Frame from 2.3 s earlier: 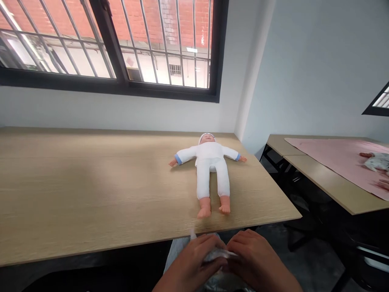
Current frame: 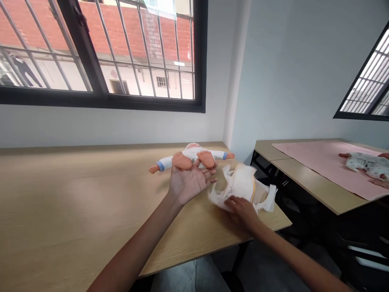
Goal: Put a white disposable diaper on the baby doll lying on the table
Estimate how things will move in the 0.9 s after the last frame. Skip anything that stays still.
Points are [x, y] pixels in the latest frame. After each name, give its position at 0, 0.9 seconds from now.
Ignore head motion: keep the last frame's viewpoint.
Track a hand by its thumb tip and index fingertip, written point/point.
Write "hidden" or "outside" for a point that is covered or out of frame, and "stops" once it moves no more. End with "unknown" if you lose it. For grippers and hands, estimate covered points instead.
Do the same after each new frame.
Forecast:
white disposable diaper: [243, 187] [208, 200]
left hand: [187, 153]/[208, 156] [192, 141]/[205, 146]
right hand: [234, 208]/[227, 205] [211, 224]/[198, 226]

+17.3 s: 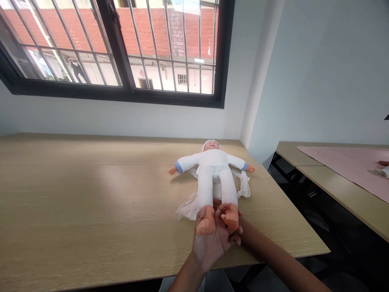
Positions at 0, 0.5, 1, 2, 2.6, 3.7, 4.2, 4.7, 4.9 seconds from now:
left hand: [209, 206]/[230, 206] [204, 216]/[226, 213] [201, 199]/[209, 197] [213, 166]/[214, 170] [223, 178]/[228, 173] [211, 163]/[217, 172] [208, 161]/[213, 165] stops
right hand: [226, 225]/[218, 225] [242, 197]/[240, 196] unknown

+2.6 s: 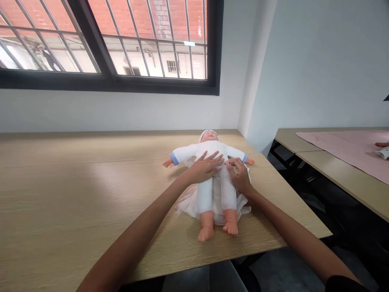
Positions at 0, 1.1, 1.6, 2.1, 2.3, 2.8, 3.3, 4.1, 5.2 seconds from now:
left hand: [222, 169]/[227, 164] [209, 154]/[215, 163] [205, 152]/[211, 156] [206, 151]/[211, 158] [206, 151]/[211, 157] [204, 149]/[210, 155] [196, 144]/[211, 155] [199, 145]/[210, 156] [203, 148]/[211, 156]

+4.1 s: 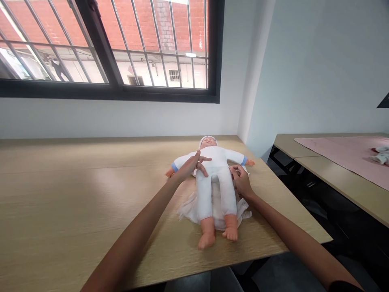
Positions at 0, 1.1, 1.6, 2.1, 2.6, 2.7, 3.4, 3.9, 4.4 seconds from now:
left hand: [201, 151]/[212, 161] [205, 154]/[212, 161] [203, 153]/[211, 162] [204, 154]/[211, 162] [209, 159]/[209, 160] [207, 162]/[206, 161] [201, 169]/[203, 165] [200, 167]/[203, 164] [205, 168]/[205, 166]
right hand: [232, 168]/[230, 170] [232, 168]/[230, 170] [232, 168]/[230, 170] [232, 168]/[229, 168] [232, 169]/[228, 167] [232, 169]/[229, 168] [233, 168]/[231, 165] [236, 166]/[237, 166] [230, 169]/[228, 166]

